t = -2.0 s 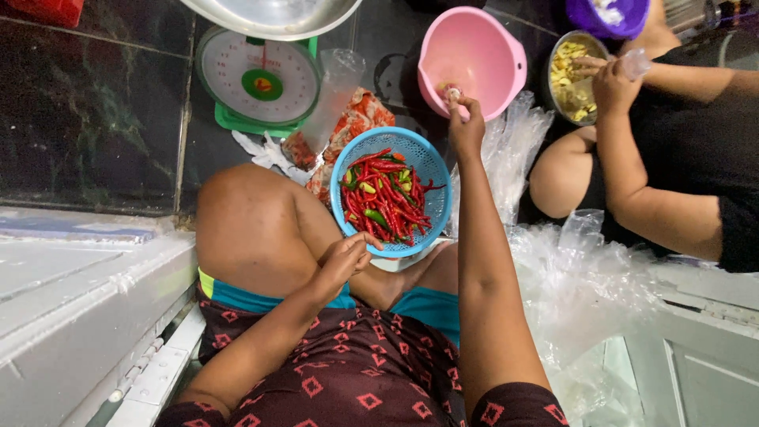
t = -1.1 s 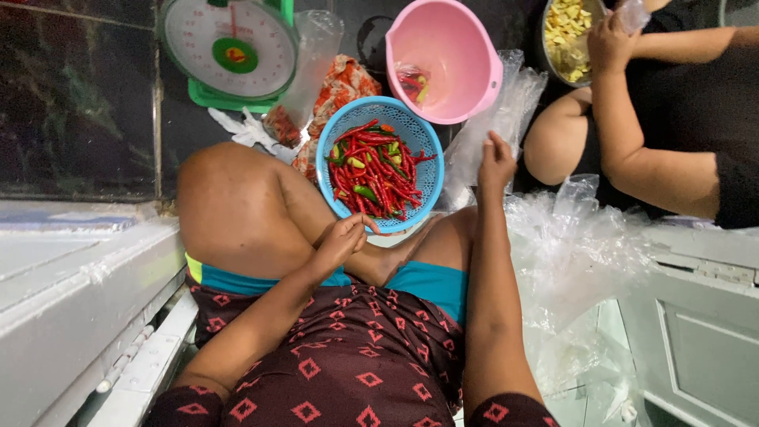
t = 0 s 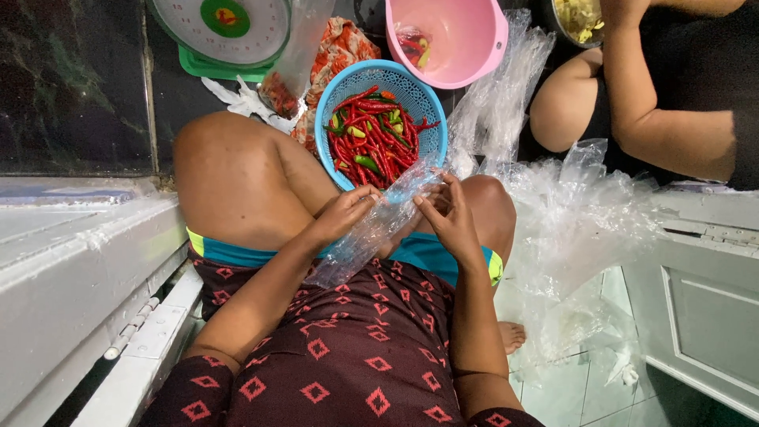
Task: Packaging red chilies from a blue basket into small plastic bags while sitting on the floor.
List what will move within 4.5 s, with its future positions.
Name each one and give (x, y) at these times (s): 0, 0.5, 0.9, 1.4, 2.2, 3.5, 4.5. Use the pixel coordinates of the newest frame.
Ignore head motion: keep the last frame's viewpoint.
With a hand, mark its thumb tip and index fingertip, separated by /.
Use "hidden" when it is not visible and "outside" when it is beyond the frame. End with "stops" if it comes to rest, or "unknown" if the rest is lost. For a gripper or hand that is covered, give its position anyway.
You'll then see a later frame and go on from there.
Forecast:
narrow clear plastic bag: (374, 228) (379, 232) (381, 233) (383, 234) (385, 238) (385, 244) (382, 247)
pair of curved red chilies: hidden hidden hidden hidden (438, 137) (487, 199) (459, 190)
left hand: (376, 197)/(385, 201) (381, 206)/(387, 211) (385, 211)/(390, 219) (380, 222)/(386, 228) (388, 228)/(402, 230) (386, 230)/(403, 233) (384, 234)/(398, 234)
right hand: (416, 200)/(439, 174) (449, 175)/(445, 160) (447, 187)/(444, 192) (403, 131)/(405, 117) (449, 147)/(450, 131) (505, 186)/(500, 183) (468, 180)/(470, 184)

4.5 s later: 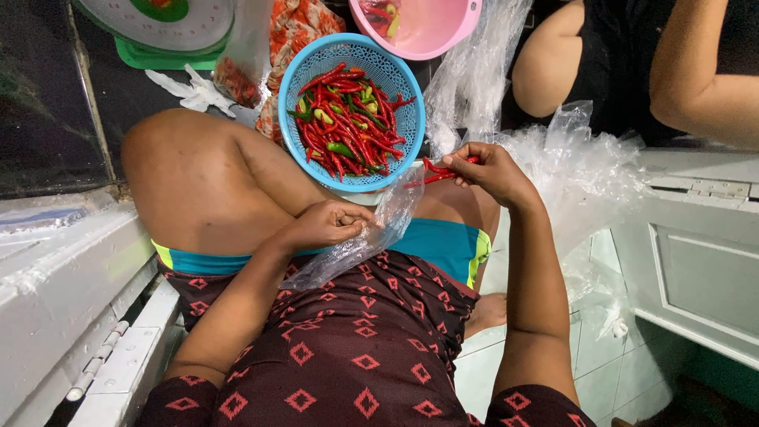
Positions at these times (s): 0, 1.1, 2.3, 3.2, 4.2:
narrow clear plastic bag: (362, 241) (349, 256) (352, 252) (354, 250) (377, 241)
pair of curved red chilies: (439, 172) (387, 224) (398, 201) (403, 239) (409, 244)
left hand: (363, 227)/(377, 225) (368, 228)/(382, 224) (373, 228)/(379, 233) (384, 221)/(394, 225) (397, 233)/(409, 232)
right hand: (447, 161)/(449, 165) (388, 229)/(397, 214) (400, 198)/(402, 187) (419, 260)/(415, 241) (419, 256)/(419, 242)

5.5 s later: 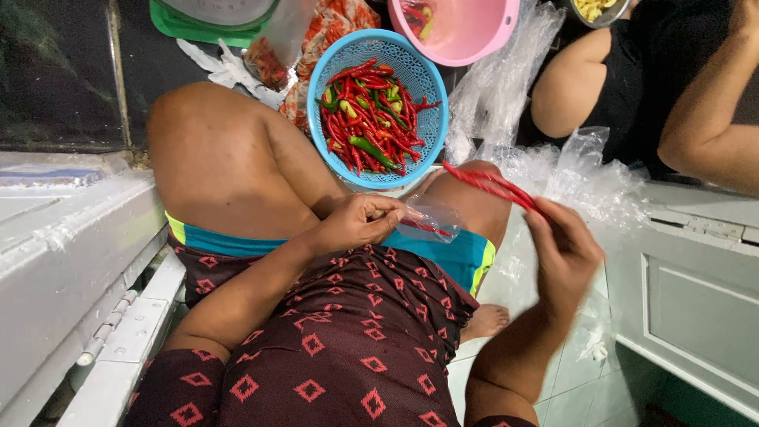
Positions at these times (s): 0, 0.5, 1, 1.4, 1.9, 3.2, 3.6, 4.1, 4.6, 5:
long red chili: (492, 185) (499, 246) (439, 228) (416, 223) hidden hidden hidden hidden hidden hidden
slender red chili: hidden hidden hidden hidden hidden hidden hidden (466, 168) (456, 240) hidden
left hand: (403, 214)/(416, 219) (405, 221)/(425, 222) (413, 217)/(429, 219) (410, 217)/(428, 214) (414, 217)/(434, 217) (411, 227)/(433, 229) (410, 215)/(434, 216) (406, 214)/(429, 213) (410, 225)/(434, 226) (408, 220)/(430, 221)
right hand: (528, 213)/(539, 200) (548, 269)/(556, 264) (464, 240)/(457, 229) (432, 241)/(420, 237) (378, 143)/(380, 129) (444, 268)/(440, 237) (380, 141)/(384, 127) (493, 186)/(489, 174) (481, 257)/(483, 246) (461, 155)/(459, 144)

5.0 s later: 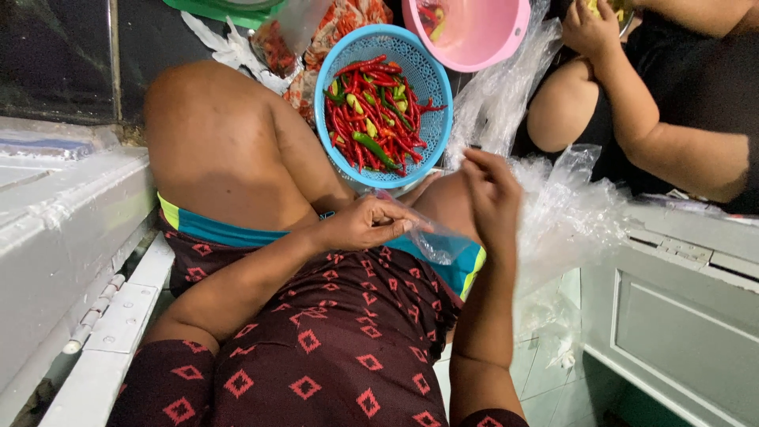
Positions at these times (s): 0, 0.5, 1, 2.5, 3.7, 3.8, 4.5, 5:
red chili with hooked tip: hidden hidden (411, 124) (484, 249) hidden hidden hidden hidden
long red chili: hidden hidden hidden hidden hidden hidden (441, 127) (478, 224)
left hand: (411, 223)/(433, 225) (417, 213)/(437, 213) (415, 216)/(435, 216) (409, 220)/(430, 221) (416, 207)/(437, 210) (412, 208)/(433, 211) (409, 220)/(428, 225) (399, 206)/(418, 212)
right hand: (467, 163)/(466, 151) (364, 122)/(370, 95) (428, 139)/(432, 128) (490, 251)/(520, 231) (404, 154)/(413, 141) (401, 157)/(408, 145) (453, 150)/(458, 137) (506, 225)/(512, 220)

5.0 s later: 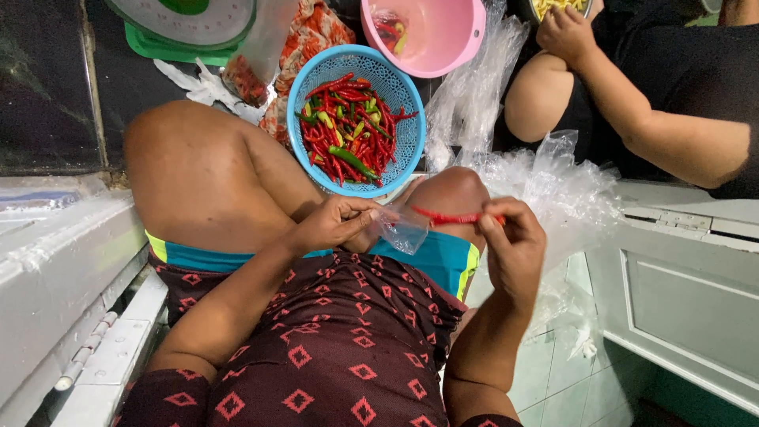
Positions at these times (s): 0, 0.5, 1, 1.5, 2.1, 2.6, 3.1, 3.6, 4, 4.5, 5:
long red chili: (455, 218) (428, 231) (383, 228) hidden hidden hidden hidden hidden hidden hidden hidden
straight red chili: hidden hidden hidden hidden hidden hidden hidden (472, 232) (382, 222) hidden hidden
right hand: (481, 215)/(487, 210) (436, 234)/(445, 226) (445, 190)/(445, 181) (370, 142)/(374, 124) (463, 211)/(467, 198) (451, 187)/(451, 170) (374, 144)/(374, 125) (491, 234)/(500, 221) (430, 233)/(427, 216) (397, 132)/(392, 121) (390, 126)/(390, 120)

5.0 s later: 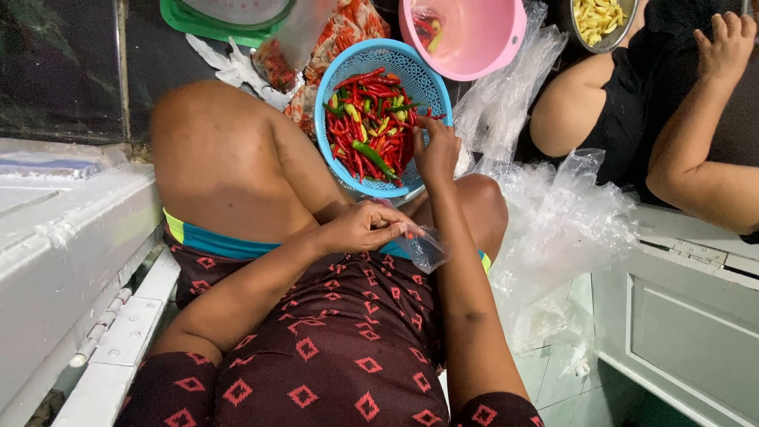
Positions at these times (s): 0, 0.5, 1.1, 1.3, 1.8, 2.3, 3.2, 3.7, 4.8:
slender red chili: hidden (425, 119) (484, 256) (444, 245) (407, 236) hidden hidden hidden hidden
left hand: (407, 225)/(425, 233) (409, 221)/(427, 226) (400, 237)/(413, 240) (403, 234)/(417, 237) (407, 228)/(423, 232) (405, 222)/(421, 227) (405, 222)/(419, 227) (406, 216)/(426, 219) (395, 230)/(402, 232)
right hand: (414, 129)/(415, 123) (425, 130)/(428, 124) (496, 261)/(511, 253) (443, 253)/(454, 242) (442, 195)/(442, 183) (387, 139)/(382, 122) (432, 257)/(436, 235) (441, 262)/(442, 260) (437, 266)/(448, 247)

